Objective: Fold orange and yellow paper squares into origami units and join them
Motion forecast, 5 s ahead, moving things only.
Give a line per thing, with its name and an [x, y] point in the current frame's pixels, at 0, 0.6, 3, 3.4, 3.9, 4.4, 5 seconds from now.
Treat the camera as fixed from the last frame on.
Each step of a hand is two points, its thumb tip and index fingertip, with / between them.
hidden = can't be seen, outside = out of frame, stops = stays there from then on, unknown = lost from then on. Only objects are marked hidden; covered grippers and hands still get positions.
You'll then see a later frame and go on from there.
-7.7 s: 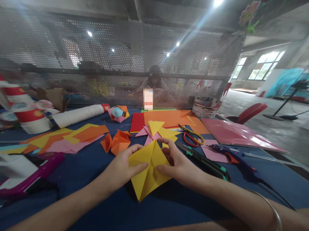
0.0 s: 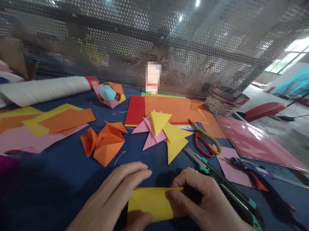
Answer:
yellow paper square: [154, 203] [156, 213] [154, 212] [151, 214] [155, 215] [156, 215] [152, 213]
left hand: [143, 201]/[147, 172] [145, 191]/[133, 213] unknown
right hand: [171, 187]/[173, 194] [174, 191]/[174, 198] outside/[170, 224] [165, 229]/[166, 224] [177, 229]/[177, 219] [196, 219]/[190, 214] [167, 224]/[172, 219]

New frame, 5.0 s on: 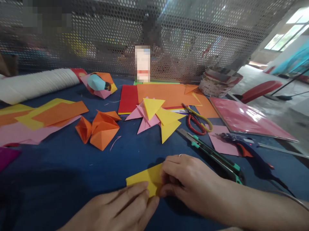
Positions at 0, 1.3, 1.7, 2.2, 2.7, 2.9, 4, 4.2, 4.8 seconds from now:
yellow paper square: [148, 180] [147, 185] [151, 180] [146, 186] [147, 183] [145, 180] [152, 182] [154, 182] [152, 186]
left hand: [151, 230]/[158, 202] [138, 222]/[145, 212] [153, 211]/[161, 205] [129, 216]/[140, 216] outside/[148, 212] [134, 229]/[151, 208] unknown
right hand: [162, 188]/[166, 184] [162, 189]/[167, 187] [164, 186]/[167, 186] [160, 189]/[167, 186] [161, 189]/[167, 187] [156, 198]/[165, 188] [183, 183]/[190, 181] [177, 171]/[172, 167] [163, 177]/[161, 176]

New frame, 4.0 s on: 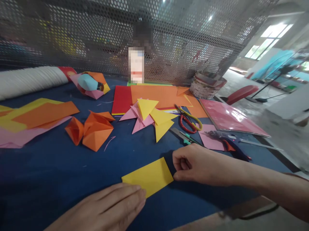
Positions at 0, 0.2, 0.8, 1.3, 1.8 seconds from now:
yellow paper square: [148, 178] [149, 178] [147, 181] [152, 207] [151, 193]
right hand: [176, 177]/[182, 174] [170, 166]/[166, 163] [158, 172]/[156, 171] [170, 174]/[159, 194] [168, 170]/[165, 176]

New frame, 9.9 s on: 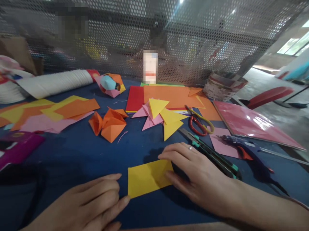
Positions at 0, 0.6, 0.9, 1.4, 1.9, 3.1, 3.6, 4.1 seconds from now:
yellow paper square: [150, 178] [155, 174] [164, 170] [164, 169] [160, 180] [156, 177] [162, 179] [156, 164]
red and yellow handled scissors: [199, 121] [199, 121] [199, 121] [194, 124] [175, 164] [173, 168] [187, 152] [204, 123]
left hand: [119, 206]/[131, 204] [149, 158]/[148, 154] [155, 150]/[155, 156] [153, 148]/[149, 152] [152, 155]/[153, 158] [151, 157]/[155, 158] [151, 153]/[152, 160] [146, 144]/[149, 149]
right hand: [168, 175]/[161, 163] [163, 170]/[169, 178] [202, 126]/[203, 126] [189, 124]/[184, 115] [164, 189]/[172, 160] [159, 199]/[172, 168] [175, 153]/[181, 147] [203, 122]/[199, 122]

